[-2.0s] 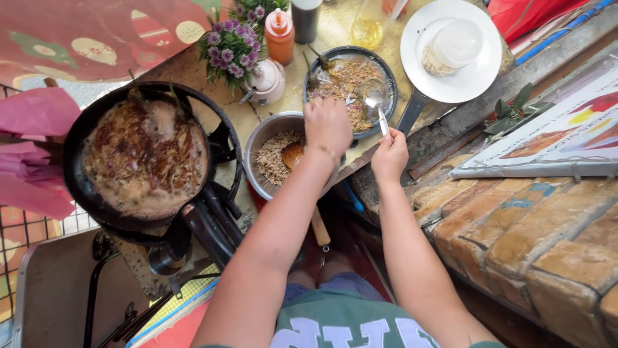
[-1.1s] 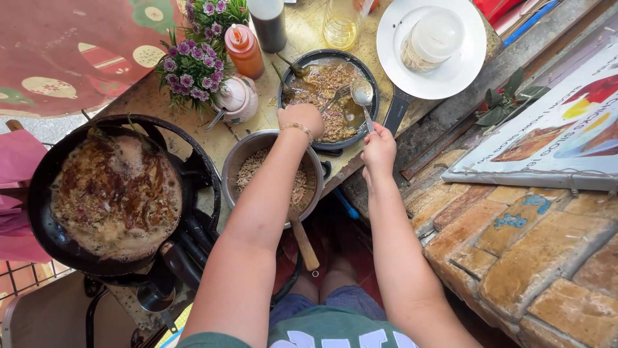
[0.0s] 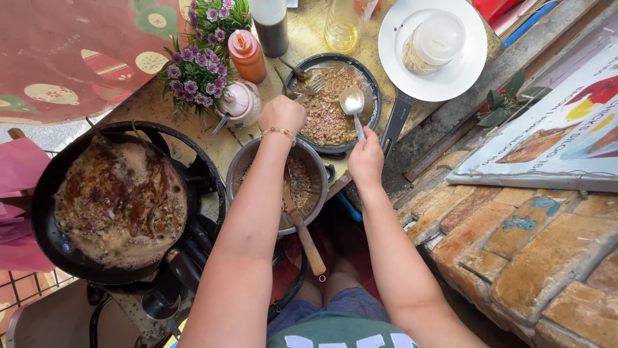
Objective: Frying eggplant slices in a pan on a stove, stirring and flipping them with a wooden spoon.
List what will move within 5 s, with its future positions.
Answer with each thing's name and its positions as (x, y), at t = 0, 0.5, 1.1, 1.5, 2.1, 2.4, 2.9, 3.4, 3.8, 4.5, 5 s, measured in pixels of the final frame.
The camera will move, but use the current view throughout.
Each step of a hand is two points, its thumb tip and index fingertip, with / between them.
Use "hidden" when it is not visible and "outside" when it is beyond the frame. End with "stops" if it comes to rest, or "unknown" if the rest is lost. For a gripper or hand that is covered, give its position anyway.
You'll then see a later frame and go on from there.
metal spoon: (355, 113) (357, 121) (348, 104) (363, 106) (336, 90) (341, 103) (357, 105) (353, 112) (357, 128) (350, 130) (350, 129)
metal fork: (307, 90) (316, 96) (310, 93) (311, 91) (295, 88) (296, 94) (305, 88) (299, 91) (297, 90) (291, 97) (281, 118)
left hand: (293, 106)/(291, 112) (301, 110)/(298, 114) (296, 104)/(293, 109) (298, 106)/(295, 110) (287, 95)/(287, 103) (290, 103)/(291, 109) (291, 101)/(290, 108) (276, 101)/(279, 108) (283, 107)/(281, 111) (281, 118)/(283, 120) outside/(320, 343)
right hand: (362, 143)/(362, 129) (362, 145)/(364, 132) (361, 131)/(358, 115) (371, 138)/(372, 119) (344, 113)/(338, 102) (356, 127)/(350, 114) (368, 130)/(367, 114) (363, 141)/(363, 123) (355, 152)/(363, 140) (345, 157)/(359, 147) (348, 146)/(344, 153)

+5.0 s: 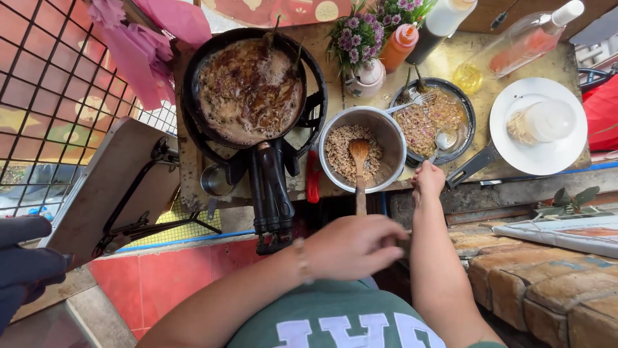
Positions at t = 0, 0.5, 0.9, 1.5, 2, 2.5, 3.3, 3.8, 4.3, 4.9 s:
wooden spoon: (360, 181) (360, 181) (360, 181) (370, 176) (335, 110) (308, 112) (309, 111) (305, 117) (300, 124) (298, 130)
browned flattened eggplant with stem: (274, 101) (274, 101) (286, 111) (289, 106) (276, 88) (262, 101) (253, 105) stops
left hand: (396, 250)/(403, 238) (285, 222)/(293, 217) (303, 60)/(294, 52) (293, 43)/(292, 53) (255, 60)/(255, 69) (230, 76)/(235, 77) (209, 83)/(214, 81) (207, 78)/(212, 75) (238, 53)/(241, 59) (250, 41)/(246, 53)
right hand: (428, 161)/(421, 165) (417, 162)/(430, 167) (408, 176)/(427, 174) (379, 214)/(383, 195) (359, 150)/(356, 125) (335, 133)/(327, 115) (340, 133)/(330, 114) (335, 139)/(326, 121) (333, 139)/(319, 128) (327, 140)/(315, 132)

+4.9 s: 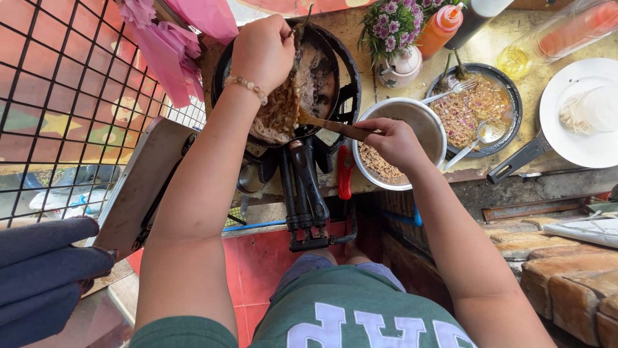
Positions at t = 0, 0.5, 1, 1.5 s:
wooden spoon: (333, 127) (356, 101) (352, 109) (353, 114)
browned flattened eggplant with stem: (283, 102) (300, 96) (309, 95) (280, 94)
left hand: (286, 35)/(283, 49) (305, 22)/(300, 33) (308, 27)/(312, 34) (242, 55)/(239, 36)
right hand: (368, 138)/(354, 129) (389, 124)/(378, 107) (377, 128)/(372, 113) (375, 128)/(387, 103)

